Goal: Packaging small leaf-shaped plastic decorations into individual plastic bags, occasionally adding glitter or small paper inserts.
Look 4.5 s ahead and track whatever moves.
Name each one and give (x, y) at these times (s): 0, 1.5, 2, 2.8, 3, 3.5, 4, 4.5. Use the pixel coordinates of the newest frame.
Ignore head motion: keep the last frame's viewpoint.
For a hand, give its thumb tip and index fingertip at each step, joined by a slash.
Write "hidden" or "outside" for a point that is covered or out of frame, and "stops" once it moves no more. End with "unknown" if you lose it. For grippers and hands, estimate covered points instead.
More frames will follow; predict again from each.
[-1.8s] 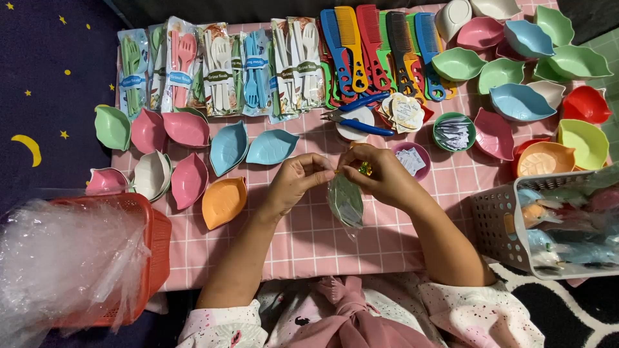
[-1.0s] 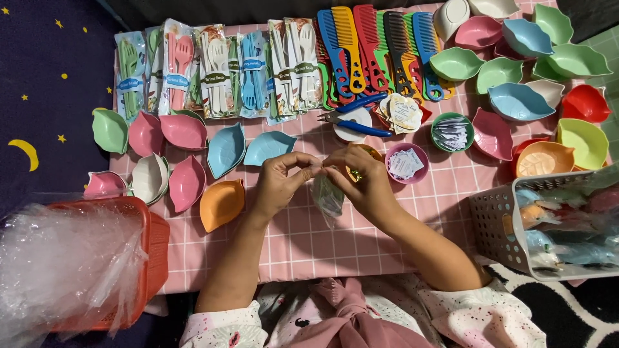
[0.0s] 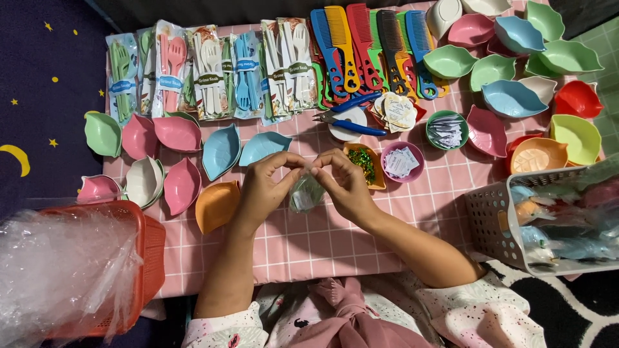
green leaf dish in clear bag: (307, 192) (319, 171) (319, 184) (322, 186) (324, 190) (322, 190) (320, 183) (323, 193)
left hand: (307, 171)/(310, 165) (320, 185)/(318, 173) (312, 165)/(312, 162) (322, 175)/(325, 169) (324, 172)/(325, 170) (316, 165)/(318, 166) (312, 161)/(313, 159) (311, 161)/(312, 151)
right hand: (310, 171)/(311, 170) (331, 181)/(330, 181) (335, 156)/(326, 150) (319, 165)/(320, 161) (334, 156)/(328, 150) (325, 161)/(326, 161) (327, 159)/(328, 160) (317, 161)/(318, 155)

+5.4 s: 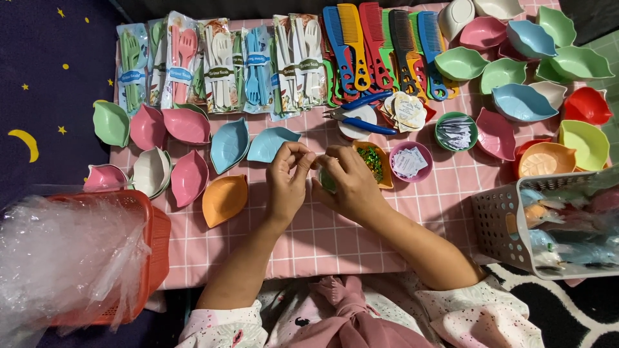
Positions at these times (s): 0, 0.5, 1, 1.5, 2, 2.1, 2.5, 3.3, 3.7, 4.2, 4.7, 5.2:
green leaf dish in clear bag: (329, 179) (328, 175) (325, 177) (322, 173) (340, 180) (342, 177) (343, 173) (348, 168) (364, 166) (357, 160) (342, 139) (406, 174)
left hand: (312, 152)/(311, 154) (310, 150)/(308, 152) (310, 151)/(309, 152) (299, 142)/(294, 132) (347, 181)/(342, 157) (349, 190)/(340, 150) (345, 180)/(343, 165) (351, 176)/(348, 154) (350, 179)/(364, 158) (326, 159)/(357, 167) (337, 160)/(330, 130) (360, 188)/(367, 172)
right hand: (311, 179)/(318, 162) (312, 178)/(314, 160) (311, 181)/(313, 166) (325, 161)/(320, 145) (339, 147)/(334, 145) (344, 141)/(337, 143) (351, 135)/(344, 138) (359, 129)/(352, 132) (385, 116)/(373, 120) (388, 118)/(377, 118) (330, 174)/(358, 115) (371, 201)/(435, 144)

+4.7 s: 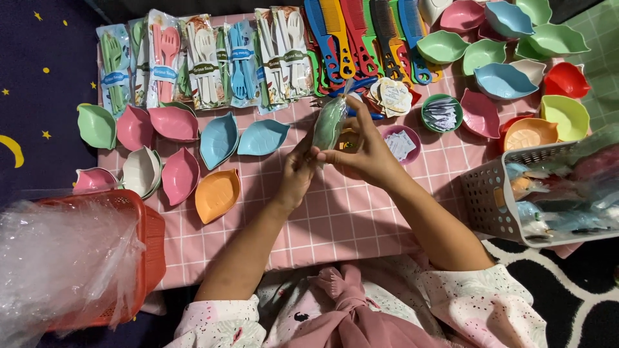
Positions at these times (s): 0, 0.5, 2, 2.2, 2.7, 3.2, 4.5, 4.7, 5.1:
green leaf dish in clear bag: (330, 124) (393, 151) outside outside outside outside hidden hidden hidden
clear plastic bag: hidden hidden hidden hidden hidden hidden hidden (100, 264) (87, 275)
left hand: (326, 145)/(318, 116) (350, 171)/(356, 155) (339, 161)/(346, 147) (340, 161)/(347, 147) (340, 161)/(348, 148) (357, 173)/(367, 161) (82, 275)/(80, 282) (67, 279)/(71, 297) (39, 315)/(37, 329)
right hand: (320, 158)/(344, 98) (361, 181)/(419, 119) (609, 211)/outside outside outside (597, 283)/(611, 275) (343, 173)/(345, 170) (278, 171)/(281, 168) (236, 172)/(234, 164)

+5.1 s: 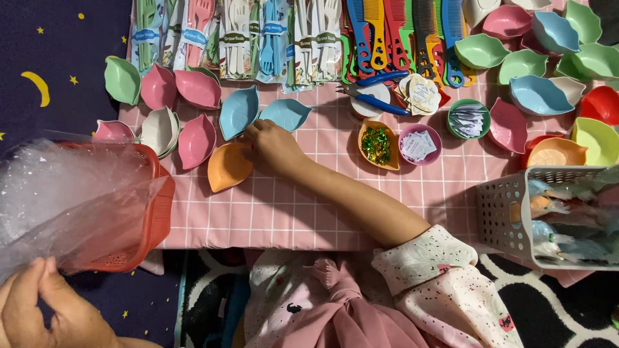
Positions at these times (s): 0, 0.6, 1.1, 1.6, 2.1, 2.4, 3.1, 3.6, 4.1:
orange leaf-shaped dish: (230, 165) (264, 137) (374, 94) (351, 123) (335, 161) (335, 162) (395, 79) (359, 118) (337, 156)
clear plastic bag: (92, 222) (204, 219) (294, 183) (302, 191) (300, 222) (298, 237) (327, 172) (327, 176) (331, 169)
left hand: (42, 252)/(39, 265) (169, 233)/(184, 231) (316, 160)/(326, 155) (327, 149)/(331, 144) (301, 170)/(293, 167) (298, 216)/(285, 205) (343, 138)/(345, 137) (343, 128)/(342, 113) (339, 142)/(339, 118)
right hand: (248, 148)/(247, 139) (293, 128)/(293, 126) (396, 64)/(388, 65) (366, 93)/(355, 90) (342, 134)/(340, 135) (345, 137)/(340, 136) (430, 56)/(424, 52) (381, 91)/(371, 84) (347, 125)/(341, 125)

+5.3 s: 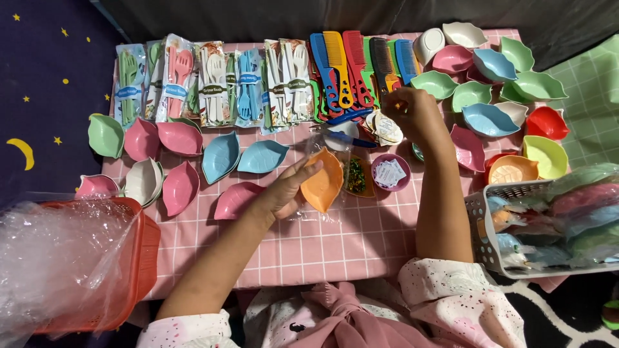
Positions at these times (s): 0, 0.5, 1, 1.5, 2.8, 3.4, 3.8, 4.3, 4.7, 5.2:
orange leaf-shaped dish: (321, 180) (321, 178) (321, 183) (320, 186) (317, 175) (319, 192) (319, 189) (320, 192) (321, 190) (324, 189)
clear plastic bag: (319, 186) (320, 184) (318, 183) (316, 183) (316, 164) (318, 178) stops
white heart-shaped paper tag: hidden (390, 130) (348, 115) (321, 163) (320, 179) (316, 196) (316, 194) (319, 195) (320, 194) (324, 192)
left hand: (317, 164)/(323, 155) (315, 166)/(319, 153) (317, 169)/(325, 158) (318, 169)/(322, 158) (285, 150)/(301, 144) (311, 163)/(321, 174) (313, 164)/(322, 166) (311, 166)/(312, 163) (314, 164)/(316, 168) (319, 172)/(313, 167)
right hand: (382, 114)/(380, 104) (393, 132)/(395, 119) (364, 118)/(358, 114) (330, 147)/(323, 148) (327, 140)/(325, 142) (323, 157)/(314, 149) (329, 149)/(318, 152) (319, 153)/(310, 152) (325, 161)/(317, 160) (321, 159)/(318, 158)

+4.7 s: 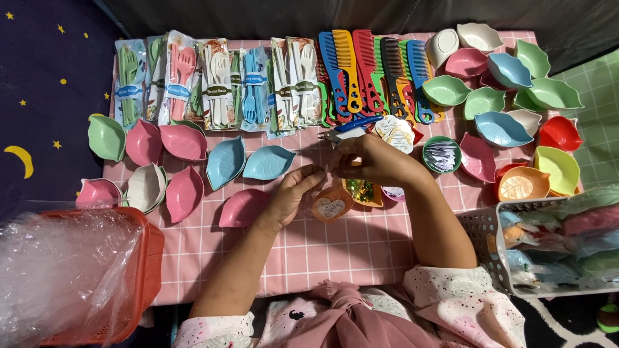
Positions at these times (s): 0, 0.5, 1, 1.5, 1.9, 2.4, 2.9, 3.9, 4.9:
orange leaf-shaped dish: (332, 203) (335, 201) (326, 192) (326, 198) (334, 193) (326, 188) (319, 195) (320, 193) (313, 200)
clear plastic bag: (330, 189) (331, 187) (324, 183) (325, 187) (329, 186) (322, 179) (318, 186) (318, 185) (314, 189)
white heart-shaped paper tag: (331, 207) (335, 205) (324, 196) (326, 202) (335, 198) hidden hidden hidden hidden
left hand: (325, 174)/(327, 179) (329, 183)/(323, 177) (311, 171)/(312, 170) (313, 174)/(314, 168) (324, 179)/(318, 171) (312, 172)/(312, 169) (307, 167)/(308, 166) (302, 172)/(303, 169) (310, 180)/(309, 167)
right hand: (337, 174)/(329, 172) (333, 172)/(330, 170) (333, 174)/(327, 170) (328, 174)/(320, 170) (329, 171)/(319, 167) (316, 181)/(321, 161) (316, 178)/(318, 178) (315, 181)/(323, 164) (314, 173)/(309, 168)

